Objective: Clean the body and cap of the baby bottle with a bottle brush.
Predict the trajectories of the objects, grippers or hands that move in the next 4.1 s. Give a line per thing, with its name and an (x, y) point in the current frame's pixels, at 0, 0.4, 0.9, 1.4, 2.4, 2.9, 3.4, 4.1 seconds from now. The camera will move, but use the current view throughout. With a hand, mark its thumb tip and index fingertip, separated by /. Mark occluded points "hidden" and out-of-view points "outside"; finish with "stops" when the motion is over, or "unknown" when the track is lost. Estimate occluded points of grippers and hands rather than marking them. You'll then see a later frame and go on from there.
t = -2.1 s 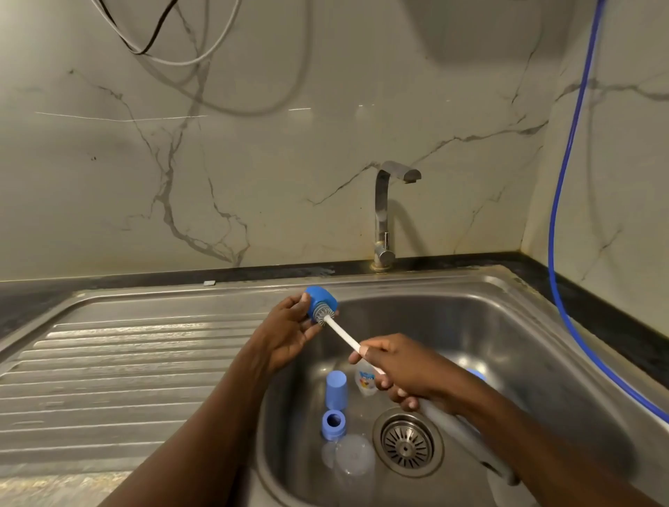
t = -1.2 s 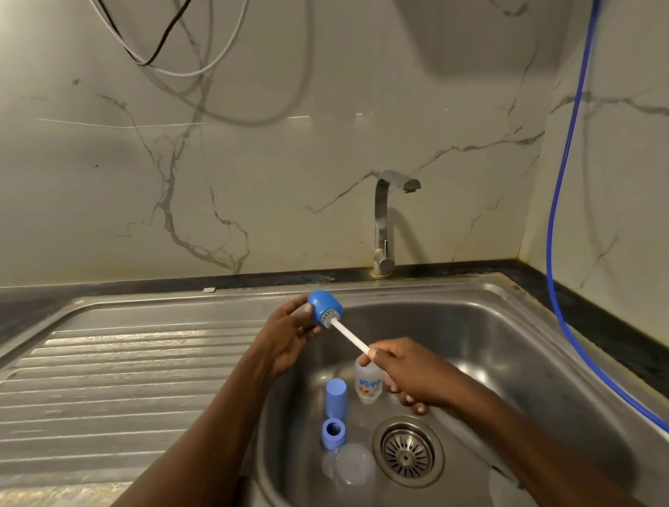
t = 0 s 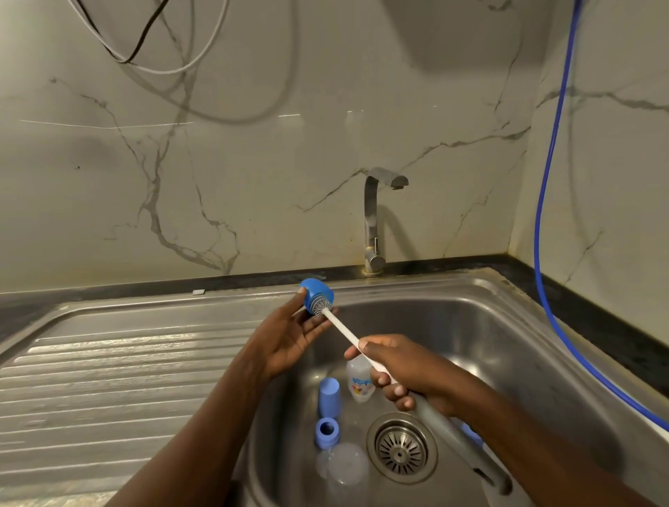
white and grey bottle brush: (361, 348) (357, 345) (351, 339) (367, 320) (369, 322) (357, 336) (368, 318) (362, 325)
bright blue bottle cap: (316, 292) (277, 296) (286, 298) (331, 305) (321, 299) (301, 297) (326, 296) (318, 296)
left hand: (306, 290)/(321, 300) (273, 289)/(286, 296) (292, 291)/(300, 291) (333, 298)/(335, 296) (317, 297)/(317, 290) (297, 294)/(297, 291) (324, 285)/(324, 281) (313, 291)/(321, 290)
right hand: (363, 345)/(345, 356) (365, 346)/(354, 360) (355, 342)/(357, 356) (373, 323)/(370, 335) (372, 327)/(371, 338) (360, 337)/(361, 353) (371, 321)/(372, 335) (367, 327)/(368, 344)

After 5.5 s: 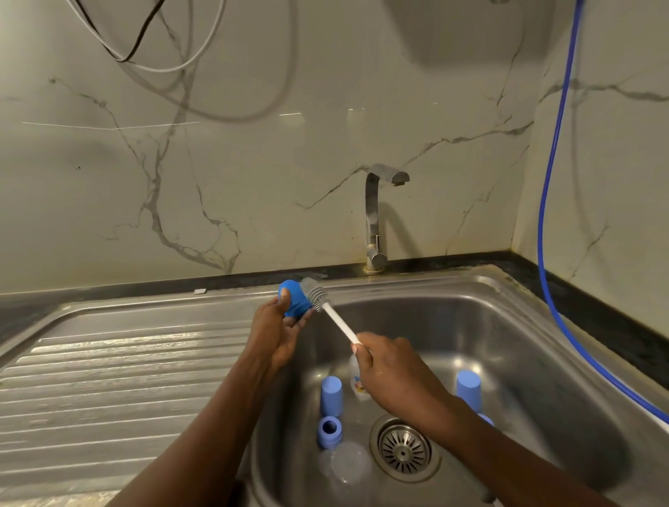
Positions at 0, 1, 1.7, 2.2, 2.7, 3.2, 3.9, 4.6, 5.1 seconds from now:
white and grey bottle brush: (353, 339) (360, 333) (356, 330) (372, 330) (358, 326) (359, 332) (477, 318) (457, 323) (459, 323)
bright blue bottle cap: (295, 298) (307, 292) (305, 290) (324, 297) (312, 303) (306, 304) (387, 343) (447, 367) (446, 373)
left hand: (291, 292)/(297, 293) (299, 284)/(316, 288) (304, 288)/(314, 289) (318, 308)/(321, 292) (316, 314)/(310, 294) (310, 315)/(301, 295) (387, 359)/(384, 327) (441, 377)/(446, 352) (427, 357)/(438, 329)
right hand: (356, 339)/(355, 355) (364, 334)/(361, 348) (360, 329)/(358, 342) (380, 332)/(373, 346) (362, 327)/(358, 338) (368, 335)/(363, 348) (487, 328)/(472, 331) (466, 328)/(455, 335) (465, 328)/(454, 334)

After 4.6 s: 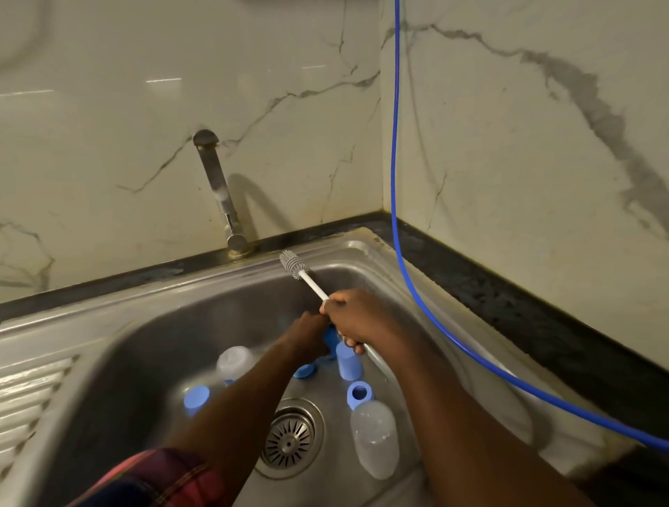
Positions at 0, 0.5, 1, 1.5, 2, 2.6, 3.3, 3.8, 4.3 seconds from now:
white and grey bottle brush: (323, 296) (325, 295) (321, 307) (311, 312) (312, 311) (282, 316) (255, 354) (224, 361) (176, 377)
clear baby bottle body: (200, 501) (200, 501) (200, 501) (200, 501) (200, 501) (131, 332) (87, 331) (152, 329) (115, 311)
left hand: (327, 351)/(331, 323) (304, 336)/(313, 304) (183, 360)/(181, 339) (194, 407)/(193, 385) outside/(228, 459) (81, 313)/(109, 301) (19, 323)/(33, 330) (121, 324)/(128, 318) (76, 325)/(125, 307)
right hand: (330, 301)/(323, 309) (330, 300)/(322, 308) (320, 313)/(318, 318) (308, 320)/(302, 319) (307, 318)/(304, 318) (276, 330)/(269, 322) (254, 369)/(243, 366) (223, 366)/(226, 363) (185, 373)/(168, 397)

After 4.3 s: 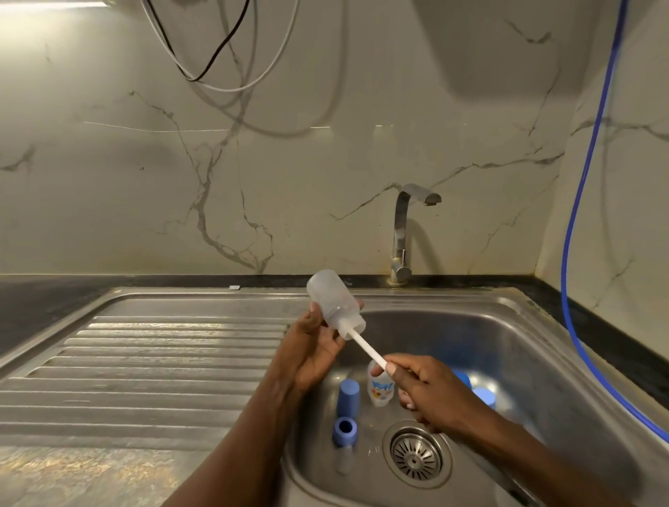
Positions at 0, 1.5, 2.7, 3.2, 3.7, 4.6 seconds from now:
white and grey bottle brush: (382, 362) (377, 368) (380, 366) (390, 367) (395, 374) (383, 360)
clear baby bottle body: (334, 302) (334, 323) (340, 323) (342, 316) (339, 312) (340, 311)
left hand: (322, 304)/(337, 301) (328, 300)/(337, 310) (327, 298)/(347, 311) (343, 297)/(344, 304) (342, 293)/(350, 303) (331, 291)/(364, 309)
right hand: (389, 361)/(374, 374) (384, 367)/(380, 387) (387, 366)/(379, 385) (391, 362)/(376, 382) (389, 361)/(370, 381) (388, 361)/(385, 376)

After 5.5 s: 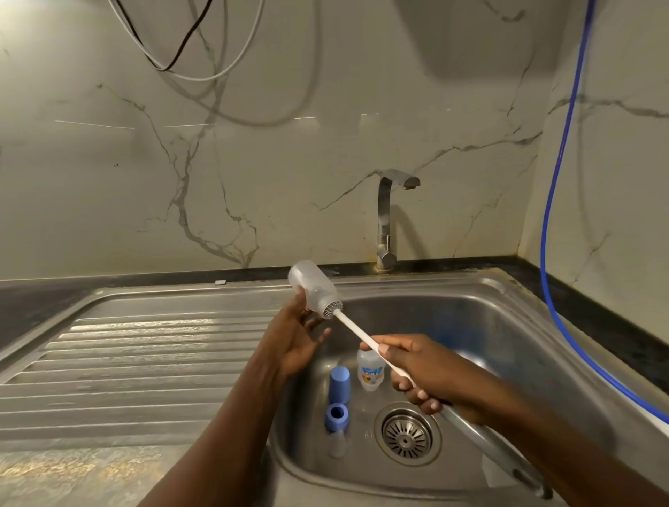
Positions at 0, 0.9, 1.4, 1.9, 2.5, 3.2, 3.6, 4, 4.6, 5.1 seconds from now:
white and grey bottle brush: (379, 350) (377, 345) (381, 340) (392, 350) (388, 354) (388, 350) (379, 346) (392, 352) (387, 347) (396, 324)
clear baby bottle body: (315, 289) (316, 296) (319, 283) (314, 272) (308, 269) (310, 271) (317, 290) (319, 284) (310, 292) (346, 297)
left hand: (307, 289)/(317, 296) (319, 285)/(328, 302) (316, 286)/(327, 292) (315, 269)/(342, 277) (313, 279)/(329, 279) (308, 278)/(329, 277) (329, 291)/(332, 302) (327, 281)/(338, 286) (315, 294)/(293, 284) (348, 302)/(339, 278)
right hand: (381, 346)/(358, 349) (387, 350)/(379, 351) (388, 342)/(375, 345) (386, 331)/(356, 331) (380, 334)/(354, 335) (382, 330)/(356, 332) (385, 349)/(378, 358) (385, 341)/(364, 347) (384, 348)/(361, 313) (386, 322)/(366, 289)

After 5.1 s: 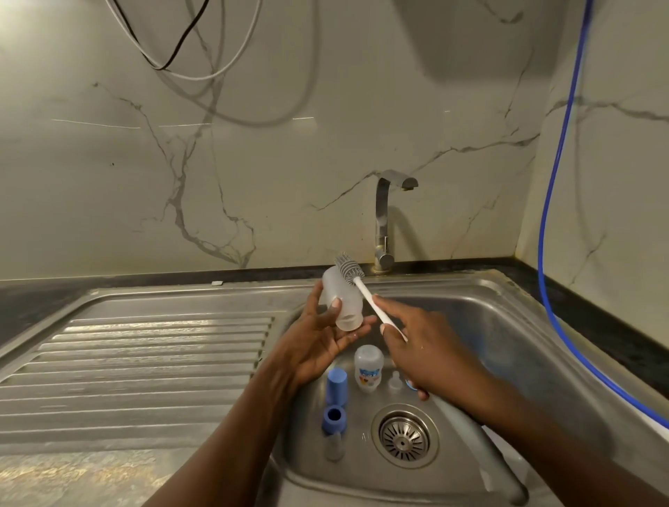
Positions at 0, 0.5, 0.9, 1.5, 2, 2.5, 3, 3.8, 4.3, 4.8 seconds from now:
white and grey bottle brush: (393, 326) (372, 362) (387, 318) (376, 354) (386, 326) (377, 335) (378, 343) (388, 325) (373, 359) (383, 329)
clear baby bottle body: (343, 298) (311, 302) (350, 301) (315, 300) (342, 305) (322, 296) (325, 307) (344, 317) (312, 306) (347, 309)
left hand: (345, 303)/(336, 279) (309, 302)/(305, 304) (345, 301)/(343, 289) (310, 296)/(317, 297) (340, 303)/(345, 303) (321, 295)/(323, 292) (323, 300)/(326, 303) (351, 309)/(357, 308) (309, 294)/(316, 296) (345, 305)/(345, 302)
right hand: (383, 324)/(364, 290) (366, 355)/(345, 317) (382, 318)/(368, 284) (375, 354)/(350, 323) (381, 329)/(365, 295) (372, 333)/(354, 303) (373, 340)/(357, 306) (380, 326)/(370, 297) (369, 357)/(348, 324) (377, 329)/(363, 296)

